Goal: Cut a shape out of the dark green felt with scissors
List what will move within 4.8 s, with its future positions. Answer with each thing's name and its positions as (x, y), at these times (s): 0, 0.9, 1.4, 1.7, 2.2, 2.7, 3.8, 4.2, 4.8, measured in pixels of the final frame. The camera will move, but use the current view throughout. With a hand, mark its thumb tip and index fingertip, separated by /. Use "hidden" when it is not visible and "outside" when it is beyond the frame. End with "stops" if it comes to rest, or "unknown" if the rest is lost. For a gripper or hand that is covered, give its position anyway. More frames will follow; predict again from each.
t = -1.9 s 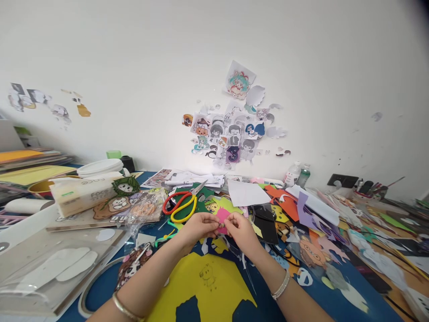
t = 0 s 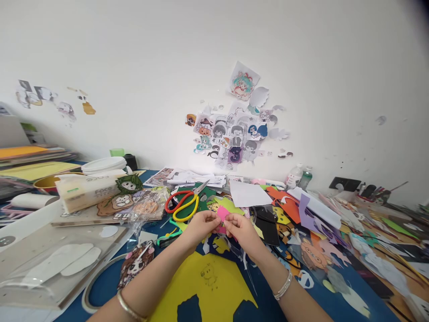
left hand: (227, 216)/(221, 224) (225, 215)/(220, 223) (226, 221)/(222, 227) (226, 221)/(222, 227) (223, 220)/(219, 225) (223, 223)/(220, 228) (224, 222)/(222, 227) (222, 226)/(222, 223) (224, 230)/(223, 224)

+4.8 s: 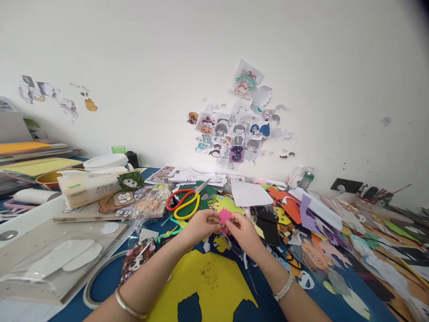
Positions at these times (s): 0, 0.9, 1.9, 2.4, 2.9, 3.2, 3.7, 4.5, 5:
small pink cutout: (225, 216) (224, 215) (224, 214) (224, 214) (224, 214) (223, 214) (223, 216) (227, 213) (201, 267)
left hand: (225, 228)/(225, 223) (227, 222)/(226, 222) (227, 220)/(226, 220) (224, 220)/(224, 219) (225, 221)/(224, 220) (224, 221)/(223, 219) (224, 223)/(223, 221) (215, 212)/(215, 211) (191, 197)/(197, 197)
right hand: (225, 221)/(229, 226) (223, 218)/(227, 227) (225, 217)/(228, 227) (226, 216)/(229, 229) (222, 221)/(225, 225) (226, 217)/(226, 222) (225, 222)/(230, 228) (226, 219)/(232, 228) (213, 254)/(221, 265)

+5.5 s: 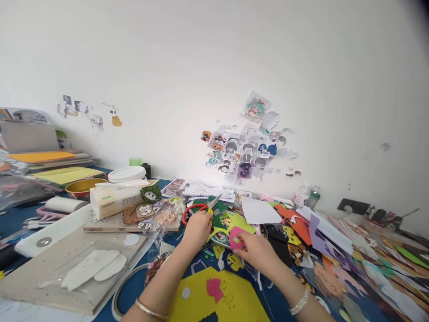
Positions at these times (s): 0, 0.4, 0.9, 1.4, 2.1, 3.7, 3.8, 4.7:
pink sheet with cut holes: (238, 238) (235, 238) (235, 218) (197, 200) (194, 201) (208, 216) stops
red and yellow scissors: (203, 212) (202, 211) (201, 211) (202, 212) (214, 204) (262, 219) (261, 219) (235, 229)
left hand: (208, 222)/(211, 225) (215, 228)/(215, 226) (205, 224)/(209, 212) (204, 223)/(205, 212) (218, 214)/(207, 203) (216, 295)/(218, 286) (215, 286)/(218, 284) (224, 212)/(219, 212)
right hand: (237, 252)/(238, 242) (236, 252)/(238, 247) (239, 229)/(243, 229) (223, 222)/(218, 218) (233, 232)/(228, 234) (259, 217)/(254, 226) (256, 216)/(254, 224) (239, 236)/(241, 223)

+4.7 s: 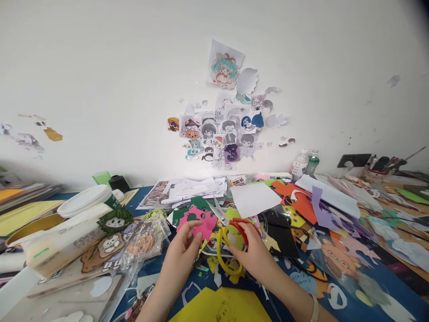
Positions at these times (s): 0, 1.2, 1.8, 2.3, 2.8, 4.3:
black pen: (175, 280) (175, 280) (175, 280) (175, 280) hidden (205, 282)
left hand: (203, 228)/(202, 223) (197, 315)/(210, 290) unknown

